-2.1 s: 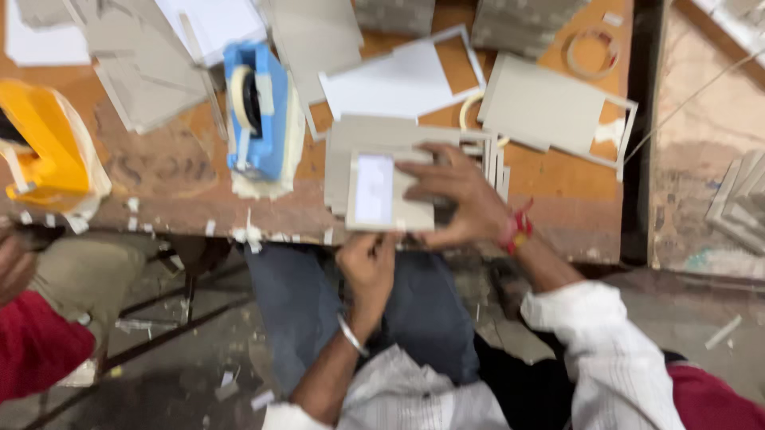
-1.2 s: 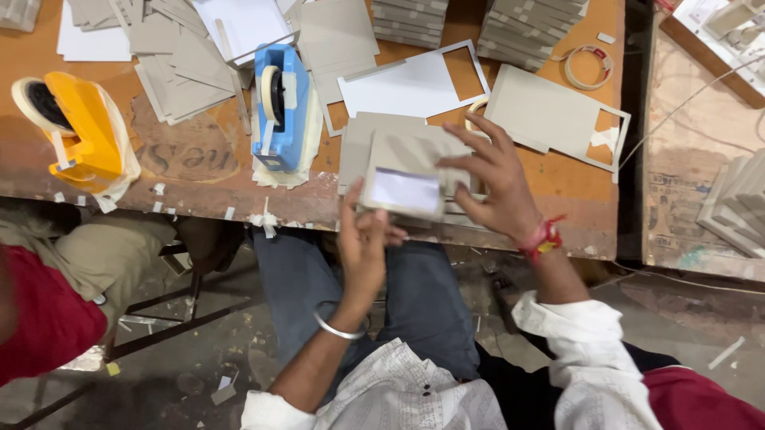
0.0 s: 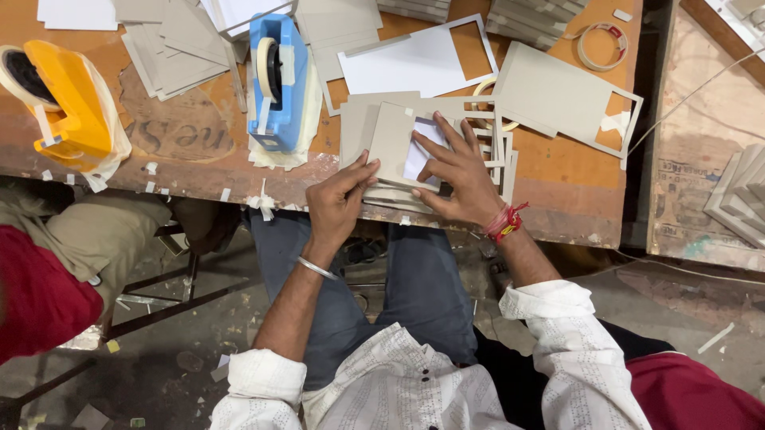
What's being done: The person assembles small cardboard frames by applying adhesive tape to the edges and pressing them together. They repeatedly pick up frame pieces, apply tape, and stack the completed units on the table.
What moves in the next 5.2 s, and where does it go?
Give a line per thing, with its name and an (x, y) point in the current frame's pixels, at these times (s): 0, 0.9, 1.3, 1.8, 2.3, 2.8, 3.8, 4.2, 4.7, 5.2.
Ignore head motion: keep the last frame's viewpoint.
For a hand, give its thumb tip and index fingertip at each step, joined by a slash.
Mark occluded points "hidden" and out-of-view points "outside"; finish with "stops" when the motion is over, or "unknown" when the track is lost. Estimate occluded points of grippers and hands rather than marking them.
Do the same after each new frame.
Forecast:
folded grey cardboard frame with window: (409, 149) (406, 143) (407, 148) (407, 146) (405, 151) (406, 150) (413, 160) (419, 152) (419, 152) (400, 163)
small piece of tape: hidden hidden hidden (186, 104) (321, 179) (322, 174) (326, 163) (308, 154) (369, 214) hidden
left hand: (372, 177)/(376, 163) (243, 139)/(224, 127) (267, 134)/(267, 144) (260, 132)/(193, 113) (379, 201)/(325, 180) (388, 184)/(333, 160) (387, 195)/(325, 166) (343, 183)/(310, 151) (376, 255)/(367, 215) (397, 237)/(375, 197)
right hand: (415, 191)/(427, 184) (423, 190)/(422, 155) (422, 188)/(422, 154) (423, 190)/(423, 156) (420, 194)/(418, 155) (418, 193)/(417, 152) (403, 217)/(436, 185) (437, 212)/(454, 181) (456, 202)/(463, 172) (402, 210)/(409, 194)

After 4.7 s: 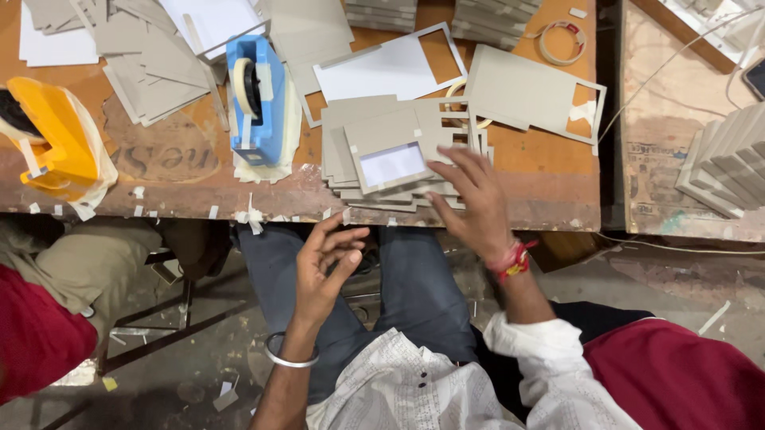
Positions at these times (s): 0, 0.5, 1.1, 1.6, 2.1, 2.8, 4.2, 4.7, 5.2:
folded grey cardboard frame with window: (388, 148) (369, 161) (374, 153) (372, 149) (367, 145) (366, 144) (383, 164) (443, 31) hidden
left hand: (357, 254)/(346, 216) (377, 235)/(351, 198) (382, 195)/(356, 139) (383, 196)/(356, 134) (363, 192)/(348, 166) (377, 191)/(375, 213) (314, 192)/(314, 197) (294, 175)/(293, 185) (299, 176)/(297, 184)
right hand: (429, 194)/(431, 163) (380, 209)/(385, 192) (395, 200)/(391, 174) (389, 200)/(396, 176) (385, 198)/(396, 176) (388, 199)/(396, 178) (402, 211)/(421, 139) (427, 141)/(441, 57) unknown

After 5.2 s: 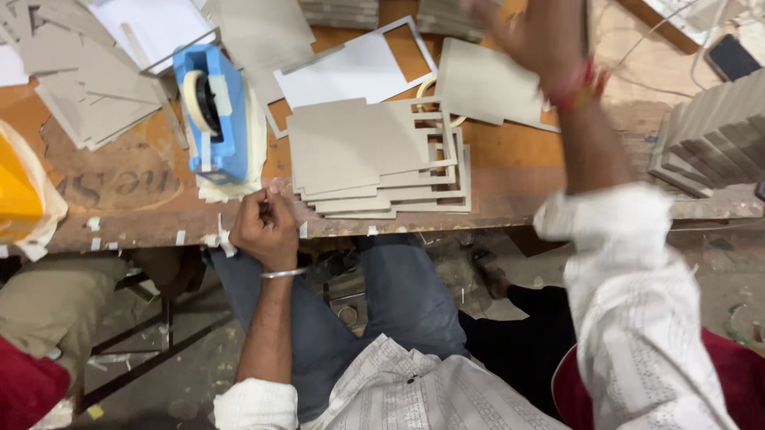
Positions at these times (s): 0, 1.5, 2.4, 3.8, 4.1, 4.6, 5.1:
grey and white cardboard sheet with window: (365, 143) (316, 191) (374, 266) (409, 159) (395, 147) (391, 152) (389, 137)
left hand: (271, 189)/(269, 197) (298, 225)/(274, 204) (323, 248)/(333, 256) (353, 250)/(361, 243) (374, 209)/(376, 203) (372, 216)/(372, 212) (208, 151)/(208, 154)

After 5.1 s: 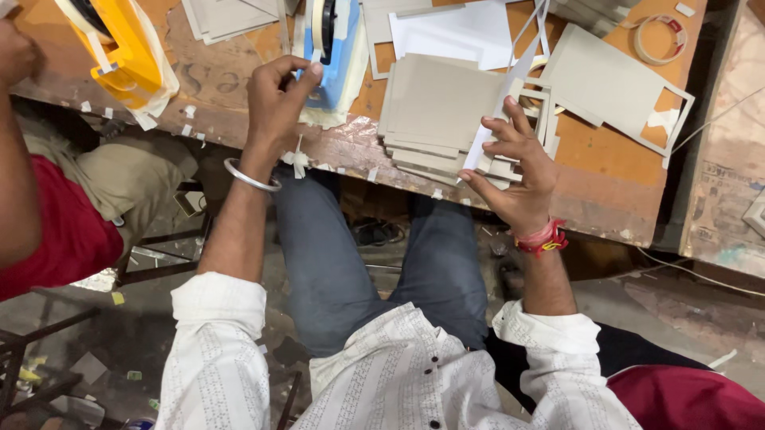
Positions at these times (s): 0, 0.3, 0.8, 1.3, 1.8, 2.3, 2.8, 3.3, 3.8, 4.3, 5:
grey and white cardboard sheet with window: (504, 96) (509, 101) (508, 102) (508, 107) (503, 114) (502, 111) (504, 114) (501, 113) (506, 110) (502, 117) (509, 142)
small piece of tape: hidden hidden (279, 88) (439, 142) (434, 136) (432, 156) (428, 161) (424, 161) (435, 166) (432, 158) (412, 140)
left hand: (312, 68)/(310, 72) (308, 108)/(306, 109) (318, 100)/(283, 78) (473, 180)/(442, 136) (474, 174)/(436, 126) (465, 180)/(441, 150) (464, 180)/(438, 156) (463, 176)/(434, 157) (463, 175)/(444, 160) (452, 177)/(434, 145) (455, 184)/(413, 146)
right hand: (461, 173)/(488, 151) (462, 172)/(490, 154) (465, 174)/(493, 156) (459, 176)/(476, 157) (459, 175)/(475, 160) (453, 178)/(472, 161) (454, 177)/(473, 159) (453, 177)/(469, 161) (464, 203)/(472, 166) (451, 190)/(478, 168) (454, 229)/(474, 231)

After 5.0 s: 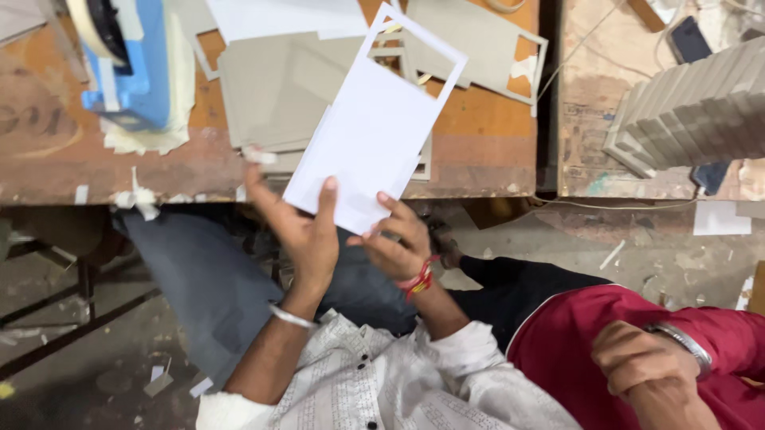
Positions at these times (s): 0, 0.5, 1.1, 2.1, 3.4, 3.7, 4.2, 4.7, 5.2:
grey and white cardboard sheet with window: (374, 125) (316, 95) (329, 95) (322, 88) (324, 91) (326, 96) (320, 92) (355, 174) (374, 172)
small piece of tape: (261, 156) (280, 130) (280, 148) (246, 148) hidden (301, 176) hidden hidden hidden
left hand: (331, 187)/(260, 166) (346, 162)/(261, 105) (320, 170)/(260, 116) (290, 184)/(244, 152) (299, 168)/(305, 185) (302, 176)/(303, 185) (305, 191)/(284, 173) (267, 207)/(273, 201) (305, 244)/(306, 232)
right hand: (349, 230)/(368, 230) (319, 185)/(325, 165) (324, 180)/(324, 169) (313, 168)/(309, 146) (308, 172)/(305, 151) (312, 185)/(316, 159) (312, 187)/(312, 163) (417, 180)/(442, 157) (418, 200)/(435, 166)

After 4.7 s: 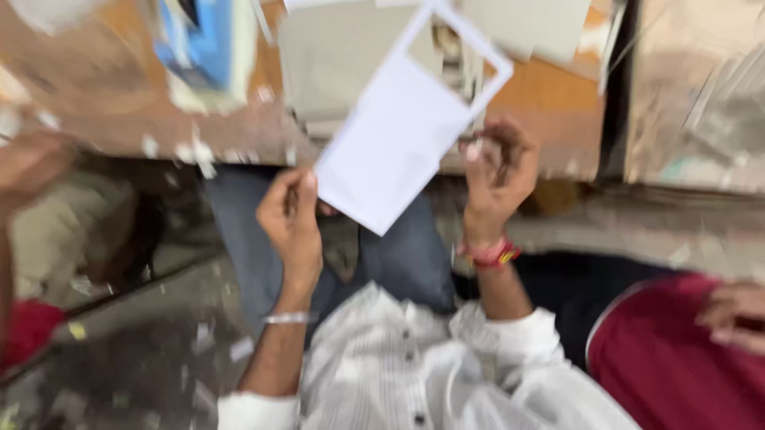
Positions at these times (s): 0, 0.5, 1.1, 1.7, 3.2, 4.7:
grey and white cardboard sheet with window: (404, 125) (424, 127) (414, 148) (392, 208) (424, 109) (380, 45)
left hand: (312, 154)/(318, 148) (346, 198)/(348, 187) (327, 205)/(316, 195) unknown
right hand: (471, 137)/(503, 112) (470, 160)/(493, 124) (438, 140)/(448, 127) (413, 210)/(416, 192) (450, 80)/(474, 56) (420, 48)/outside

